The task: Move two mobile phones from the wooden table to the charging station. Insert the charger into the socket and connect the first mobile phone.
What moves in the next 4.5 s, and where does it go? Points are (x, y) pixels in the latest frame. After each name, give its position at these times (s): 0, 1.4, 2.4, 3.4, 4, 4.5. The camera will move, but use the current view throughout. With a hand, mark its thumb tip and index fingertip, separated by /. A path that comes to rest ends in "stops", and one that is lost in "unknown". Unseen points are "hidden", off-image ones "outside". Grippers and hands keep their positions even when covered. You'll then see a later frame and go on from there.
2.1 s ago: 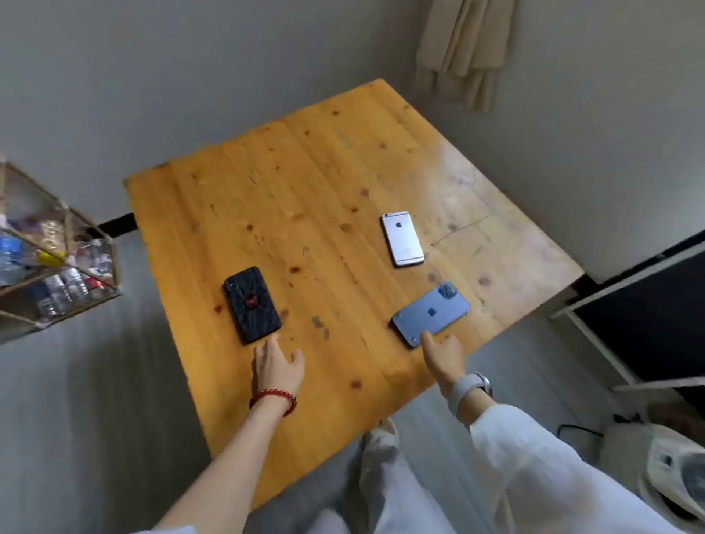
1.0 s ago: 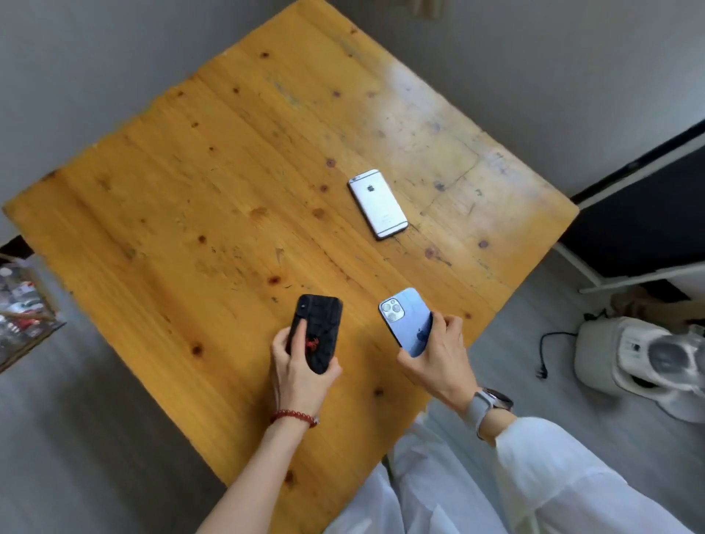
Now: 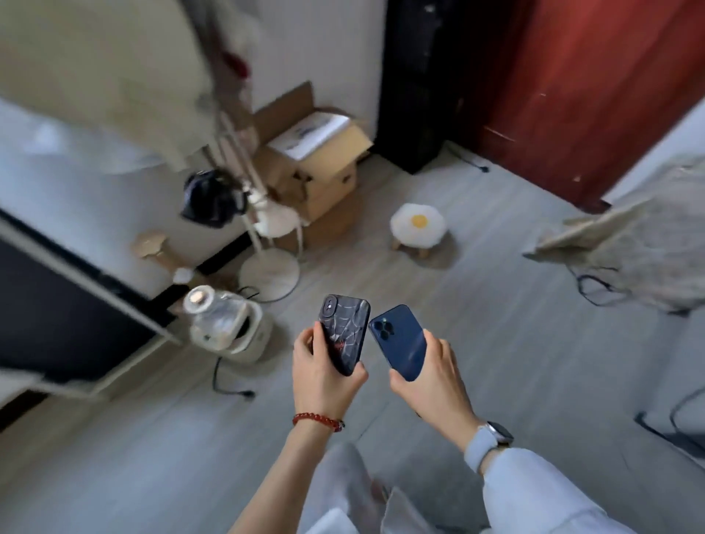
black phone with spider case: (344, 333) outside outside stops
blue phone: (401, 341) outside outside stops
left hand: (362, 364)/(322, 321) outside outside outside outside outside
right hand: (390, 370)/(419, 328) outside outside outside outside outside

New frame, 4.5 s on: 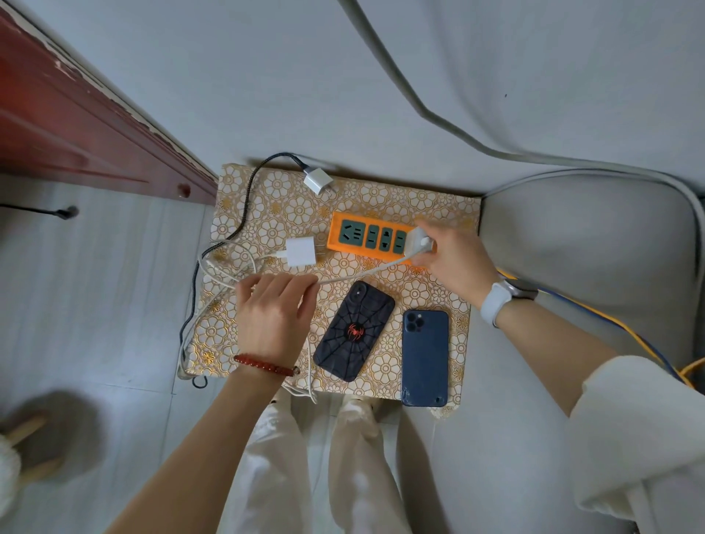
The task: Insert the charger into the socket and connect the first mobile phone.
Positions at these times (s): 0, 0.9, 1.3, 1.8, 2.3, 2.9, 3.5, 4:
rounded white charger with cable: (419, 244) (420, 252) (413, 264) (401, 286) (405, 283) (409, 289) (411, 271) (407, 286)
left hand: (312, 279)/(311, 284) (263, 305)/(267, 317) (219, 280)/(250, 291) (302, 488)/(309, 515) (204, 411)/(217, 391) (249, 490)/(276, 499) (189, 487)/(207, 469) (274, 471)/(293, 476)
right hand: (412, 257)/(416, 217) (411, 311)/(433, 272) (283, 401)/(269, 408) (356, 400)/(329, 380) (356, 521)/outside (337, 520)/(317, 531) (408, 467)/(403, 476) outside

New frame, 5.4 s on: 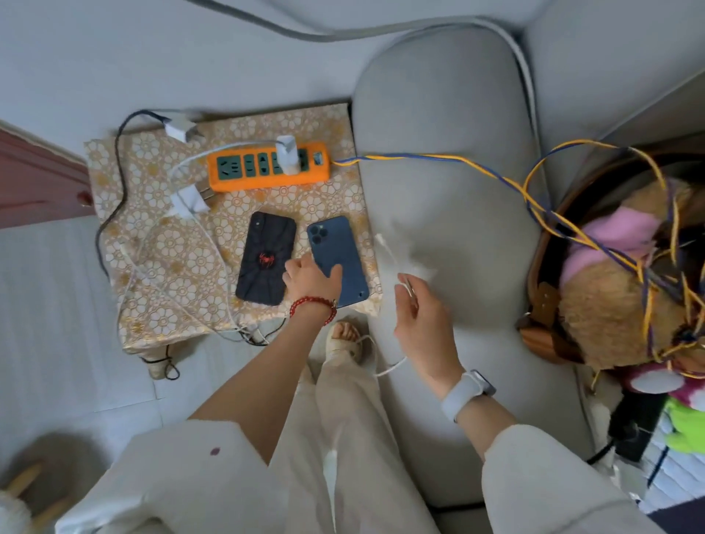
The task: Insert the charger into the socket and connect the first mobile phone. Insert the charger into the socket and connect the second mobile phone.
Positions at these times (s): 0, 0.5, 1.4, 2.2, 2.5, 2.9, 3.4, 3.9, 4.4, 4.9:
blue phone: (337, 258) (338, 247) (294, 262) (320, 253) (351, 236) (358, 244) (340, 242) stops
rounded white charger with cable: (287, 154) (292, 153) (290, 153) (291, 153) (291, 153) (291, 153) (291, 153) (286, 152) (293, 158) (265, 148)
square white charger with cable: (189, 200) (189, 200) (189, 200) (189, 200) (189, 200) (189, 200) (189, 200) (189, 200) (199, 206) (202, 222)
left hand: (337, 266)/(309, 261) (366, 265)/(310, 236) (313, 240)/(301, 256) (350, 262)/(289, 244) (377, 253)/(321, 226) (367, 253)/(329, 233) (249, 234)/(248, 232) (169, 225)/(165, 205) (179, 220)/(175, 207) (180, 227)/(184, 210)
right hand: (401, 283)/(397, 273) (411, 267)/(414, 243) (339, 300)/(341, 313) (404, 275)/(399, 259) (420, 262)/(410, 228) (421, 259)/(410, 224) (325, 243)/(312, 218) (213, 229)/(256, 242) (345, 258)/(346, 257) (212, 242)/(193, 197)

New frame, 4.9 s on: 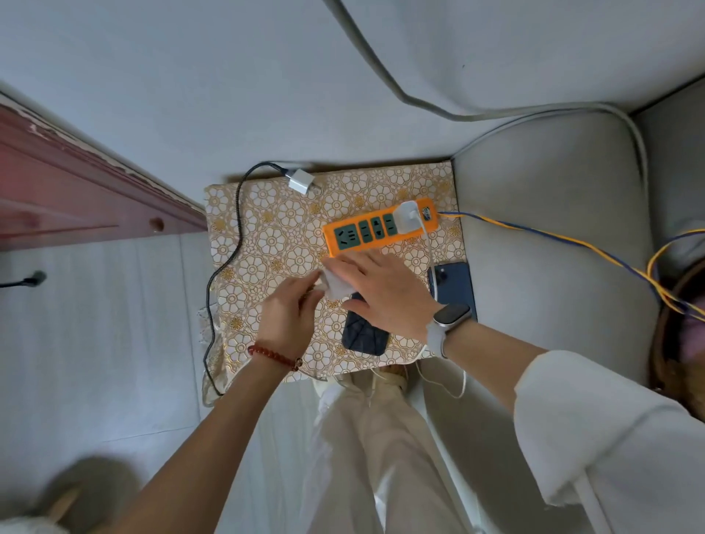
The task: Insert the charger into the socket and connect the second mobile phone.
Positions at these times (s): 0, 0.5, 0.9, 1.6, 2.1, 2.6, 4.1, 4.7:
square white charger with cable: (336, 282) (397, 205) (384, 200) (384, 223) (378, 226) (375, 226) (399, 251) (389, 234)
left hand: (318, 288)/(319, 269) (292, 274)/(294, 269) (296, 239)/(298, 237) (306, 250)/(305, 247) (302, 255)/(300, 254) (285, 320)/(287, 318) (283, 379)/(302, 375) (291, 423)/(302, 414)
right hand: (344, 302)/(330, 258) (400, 222)/(391, 182) (370, 228)/(369, 190) (390, 233)/(372, 207) (379, 234)/(366, 208) (386, 235)/(368, 196) (403, 438)/(413, 477) (483, 340)/(477, 337)

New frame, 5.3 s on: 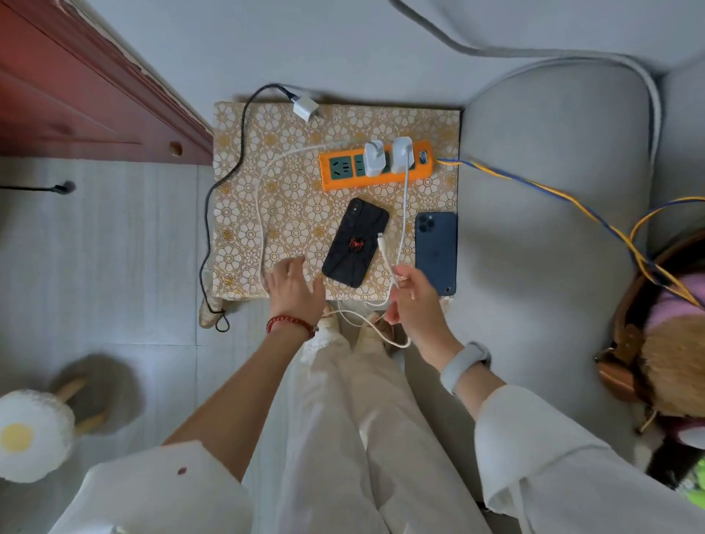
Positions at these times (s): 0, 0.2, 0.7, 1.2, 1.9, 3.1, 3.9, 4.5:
black phone with spider case: (356, 242) (358, 239) (347, 238) (317, 241) (316, 244) (375, 255) (396, 249) (397, 253)
rounded white charger with cable: (402, 154) (402, 154) (402, 154) (402, 154) (402, 154) (407, 152) (425, 149) (414, 142)
left hand: (316, 277)/(300, 256) (363, 262)/(328, 236) (374, 256)/(333, 252) (341, 236)/(327, 259) (346, 241)/(330, 263) (398, 280)/(349, 264) (411, 277)/(373, 253) (355, 182)/(339, 162)
right hand: (400, 285)/(388, 270) (392, 274)/(383, 271) (385, 287)/(380, 288) (351, 284)/(348, 296) (352, 284)/(354, 304) (457, 268)/(448, 273) (476, 255)/(470, 249) (437, 242)/(429, 243)

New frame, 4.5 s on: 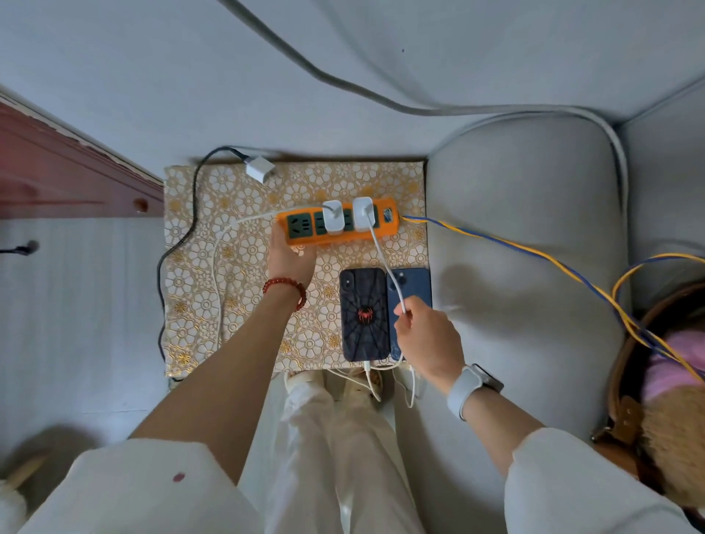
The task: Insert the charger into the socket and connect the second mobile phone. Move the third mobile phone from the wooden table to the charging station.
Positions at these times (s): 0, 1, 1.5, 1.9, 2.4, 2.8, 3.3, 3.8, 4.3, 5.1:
left hand: (314, 244)/(297, 223) outside unknown
right hand: (404, 308)/(398, 306) outside unknown

